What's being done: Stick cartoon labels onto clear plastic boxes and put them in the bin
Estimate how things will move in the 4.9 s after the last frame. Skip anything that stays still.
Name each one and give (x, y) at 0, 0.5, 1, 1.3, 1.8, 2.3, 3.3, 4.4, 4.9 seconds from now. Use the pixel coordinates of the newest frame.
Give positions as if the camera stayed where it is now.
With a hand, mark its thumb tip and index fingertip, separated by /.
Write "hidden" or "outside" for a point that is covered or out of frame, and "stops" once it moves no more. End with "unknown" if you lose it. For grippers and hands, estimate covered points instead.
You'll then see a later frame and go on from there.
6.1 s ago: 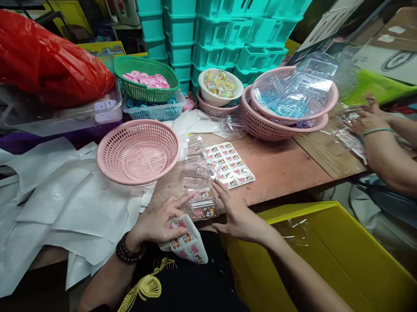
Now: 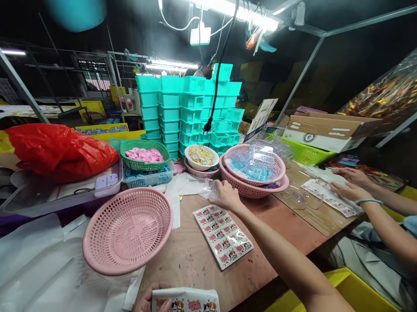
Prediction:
cartoon label sheet: hidden hidden outside (194, 306) outside outside outside outside outside
clear plastic box: hidden hidden hidden (182, 275) (182, 275) (182, 275) (182, 275) (178, 257) (180, 257)
clear plastic box: (210, 188) (192, 288) (187, 292) (187, 292) (187, 292) (187, 292) (187, 292) hidden hidden
right hand: (207, 199)/(215, 183) (201, 280)/(176, 269) (207, 256)/(195, 244) (215, 292)/(215, 271) outside/(203, 304) outside/(199, 308) outside (176, 238)/(180, 239) (175, 238)/(180, 238)

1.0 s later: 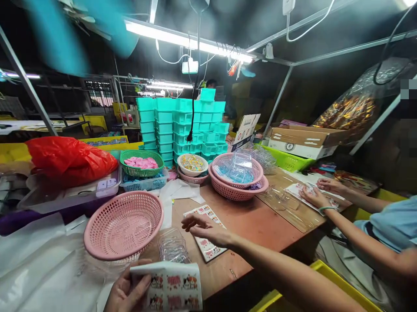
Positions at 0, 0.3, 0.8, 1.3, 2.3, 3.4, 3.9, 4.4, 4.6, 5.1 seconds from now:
cartoon label sheet: (167, 288) (175, 273) (167, 302) outside outside (169, 294) (169, 295) (168, 298) (178, 296) (176, 303)
clear plastic box: hidden (165, 245) (165, 245) (165, 245) (165, 245) (166, 243) (168, 244) (169, 244) (168, 241) (172, 230)
left hand: (150, 273)/(149, 262) (160, 266)/(158, 260) (171, 283)/(168, 287) (170, 299)/outside (164, 304)/(166, 311) (160, 281)/(161, 286) (165, 278)/(162, 286) (164, 275)/(159, 285) (173, 283)/(169, 290) (174, 281)/(171, 292)
right hand: (189, 238)/(180, 232) (190, 259)/(194, 249) (180, 284)/(184, 277) (182, 286)/(181, 280) (191, 288)/(182, 294) (166, 230)/(170, 232) (165, 230)/(170, 232) (171, 230)/(175, 217) (167, 244)/(167, 230) (166, 231)/(177, 221)

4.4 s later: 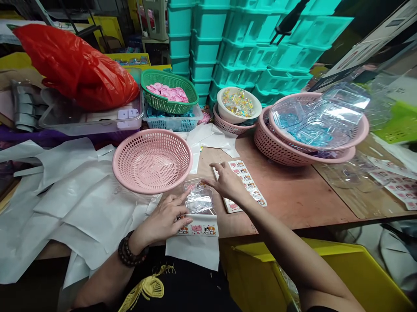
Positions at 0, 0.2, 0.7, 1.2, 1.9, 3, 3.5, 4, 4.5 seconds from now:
cartoon label sheet: (194, 238) (203, 239) (201, 243) (204, 239) (206, 254) (202, 241) (203, 240) (203, 244) (203, 249)
clear plastic box: (198, 194) (197, 191) (200, 179) (203, 165) stops
left hand: (191, 219)/(185, 224) (200, 228)/(195, 230) (201, 227)/(196, 232) (201, 228)/(196, 228) unknown
right hand: (200, 180)/(205, 167) (195, 192)/(194, 177) (195, 181)/(208, 172) (206, 230)/(203, 216) (217, 230)/(209, 227) (199, 189)/(207, 196) (198, 189)/(206, 195) (202, 193)/(208, 193) (197, 203)/(201, 191)

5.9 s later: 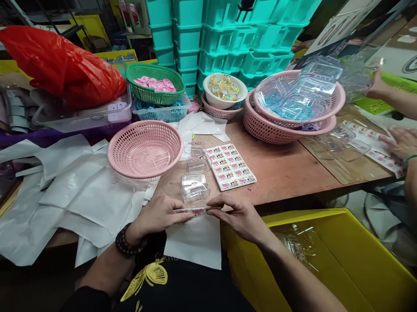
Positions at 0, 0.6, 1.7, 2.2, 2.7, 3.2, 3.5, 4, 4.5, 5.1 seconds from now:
cartoon label sheet: (194, 228) (198, 224) (196, 220) (194, 216) (205, 215) (204, 214) (202, 216) (187, 227) (179, 229) (181, 220)
clear plastic box: (195, 185) (193, 184) (192, 184) (193, 185) (195, 187) (196, 173) (200, 170) stops
clear plastic box: hidden hidden hidden hidden hidden (195, 196) (196, 194) (202, 183) (194, 187) (194, 187)
right hand: (208, 210)/(206, 209) (203, 173)/(211, 178) (191, 175)/(198, 176) (196, 177)/(198, 173) (190, 182)/(201, 182) (195, 171)/(207, 171) (206, 182)/(210, 183) (199, 192)/(199, 198) (188, 218)/(185, 208) (191, 205)/(193, 208)

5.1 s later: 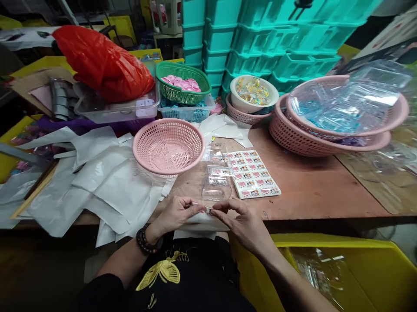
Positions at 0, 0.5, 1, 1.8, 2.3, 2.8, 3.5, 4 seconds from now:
cartoon label sheet: (199, 222) (73, 146) (95, 153) (95, 153) (95, 153) (95, 153) hidden hidden
clear plastic box: (217, 151) (217, 151) (217, 151) (217, 151) (217, 151) (217, 151) (215, 153) (225, 158)
clear plastic box: (218, 159) (218, 159) (218, 159) (218, 159) (218, 159) (218, 159) (220, 164) (235, 169)
clear plastic box: (219, 173) (219, 173) (219, 173) (219, 173) (219, 173) (219, 173) (219, 177) (232, 179)
clear plastic box: (216, 192) (216, 192) (216, 192) (213, 191) (212, 192) (212, 193) (222, 189) (238, 191)
left hand: (206, 211)/(204, 211) (65, 151)/(53, 148) (139, 179)/(126, 163) (205, 202)/(203, 183) (206, 195)/(205, 184) (209, 192)/(205, 186) (215, 174)/(203, 159) (225, 180)/(215, 159)
right hand: (211, 209)/(212, 211) (249, 189)/(252, 189) (232, 187)/(237, 191) (218, 184)/(224, 189) (216, 187)/(221, 192) (219, 191)/(221, 192) (235, 181)/(234, 177) (243, 173)/(242, 163)

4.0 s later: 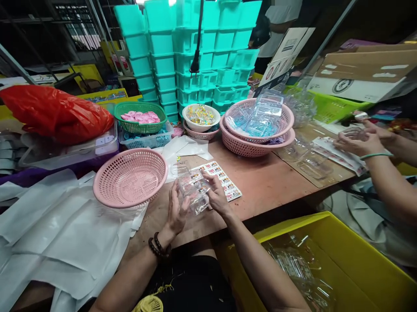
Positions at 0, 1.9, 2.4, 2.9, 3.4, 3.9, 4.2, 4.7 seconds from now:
long stack of clear plastic boxes: (266, 114) (266, 114) (273, 113) (284, 112) (197, 195) (149, 218) stops
white backing sheet with few labels: hidden hidden hidden hidden (127, 228) (117, 226) (79, 253) (78, 239)
left hand: (186, 196)/(176, 178) (261, 196)/(259, 187) (266, 127)/(256, 130) (275, 123)/(261, 130) (203, 218)/(199, 222) (137, 223)/(131, 220) (78, 236)/(82, 236) (27, 232)/(6, 222)
right hand: (202, 186)/(200, 176) (320, 245)/(323, 240) unknown

